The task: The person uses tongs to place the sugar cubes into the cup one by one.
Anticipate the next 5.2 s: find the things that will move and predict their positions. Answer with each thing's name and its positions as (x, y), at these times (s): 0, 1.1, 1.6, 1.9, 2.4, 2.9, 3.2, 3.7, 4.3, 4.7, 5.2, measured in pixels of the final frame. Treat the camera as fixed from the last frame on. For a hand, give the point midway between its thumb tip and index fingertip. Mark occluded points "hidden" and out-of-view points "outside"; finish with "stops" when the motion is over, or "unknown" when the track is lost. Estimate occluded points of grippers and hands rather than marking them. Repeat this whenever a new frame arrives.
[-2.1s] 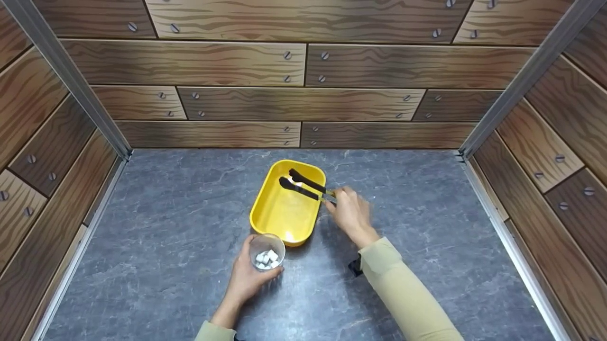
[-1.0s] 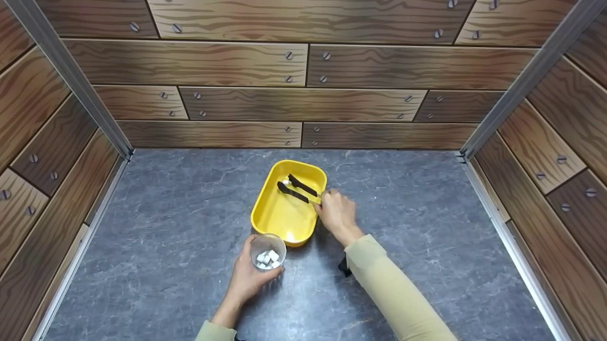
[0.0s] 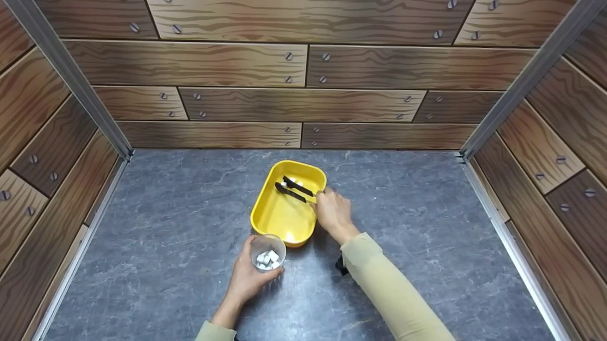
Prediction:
black-tipped metal tongs: (306, 195) (308, 195) (312, 198) (312, 202) (315, 208) (315, 221) (314, 233) (315, 240) (317, 231) (321, 223) (318, 208)
white sugar cube: (284, 185) hidden hidden hidden hidden hidden (268, 223) hidden hidden hidden hidden
right hand: (323, 206) (329, 206) (334, 211) (336, 214) (339, 222) (341, 236) (342, 246) (342, 250) (343, 245) (346, 234) (341, 222)

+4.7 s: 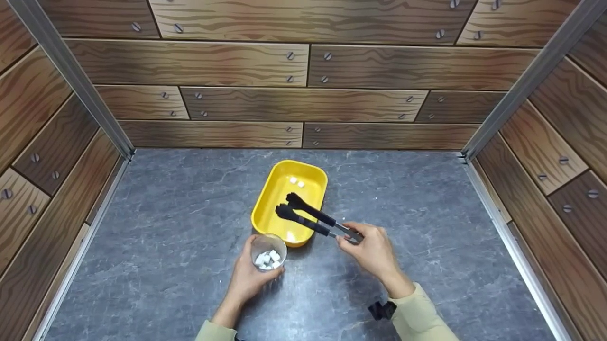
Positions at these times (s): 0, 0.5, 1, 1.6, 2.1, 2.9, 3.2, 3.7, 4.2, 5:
black-tipped metal tongs: (322, 223) (319, 208) (316, 195) stops
right hand: (347, 234) (342, 222) (340, 208) (337, 204) (336, 203) (332, 207) stops

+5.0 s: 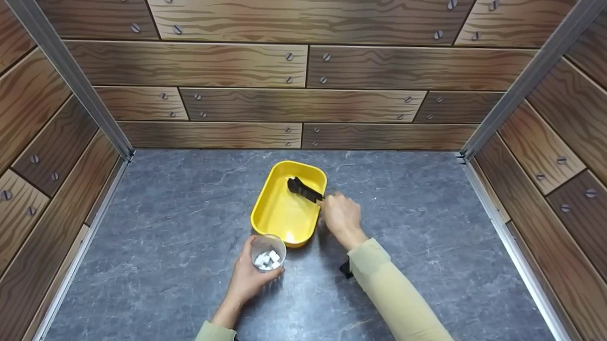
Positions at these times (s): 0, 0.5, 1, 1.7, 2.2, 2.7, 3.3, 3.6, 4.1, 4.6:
black-tipped metal tongs: (313, 195) (313, 195) (314, 196) (318, 203) (318, 225) (313, 245) (322, 225) (321, 217) (314, 202) (313, 192)
right hand: (331, 208) (334, 209) (336, 211) (342, 219) (345, 240) (341, 256) (347, 240) (343, 234) (337, 218) (335, 208)

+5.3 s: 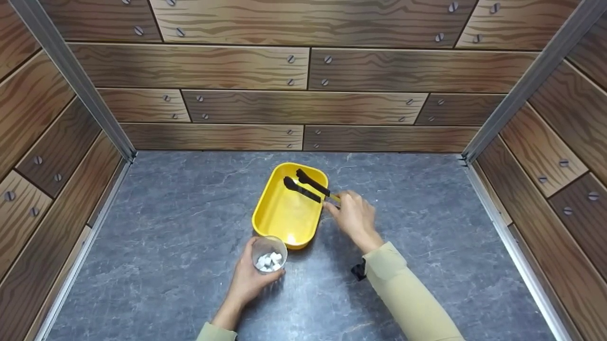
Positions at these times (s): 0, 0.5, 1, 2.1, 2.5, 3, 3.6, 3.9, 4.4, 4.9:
black-tipped metal tongs: (317, 191) (316, 192) (315, 193) (314, 193) (314, 192) (315, 192) (316, 193) (316, 194) (321, 199) (325, 203)
right hand: (338, 204) (337, 205) (333, 205) (330, 203) (331, 202) (331, 203) (333, 206) (337, 210) (344, 216) (349, 221)

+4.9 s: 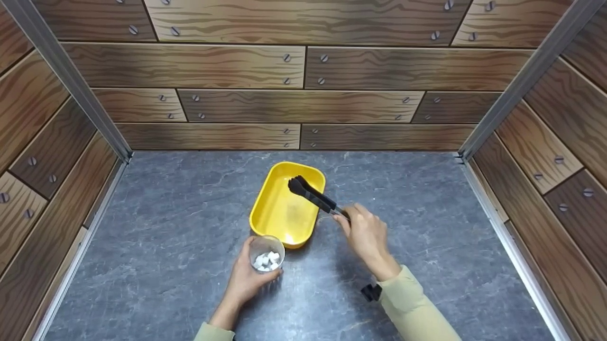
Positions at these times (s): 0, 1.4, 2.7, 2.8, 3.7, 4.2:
black-tipped metal tongs: (322, 202) (318, 242) (363, 213) (367, 213) (374, 222) (374, 224)
right hand: (346, 219) (345, 256) (383, 231) (386, 230) (394, 236) (394, 240)

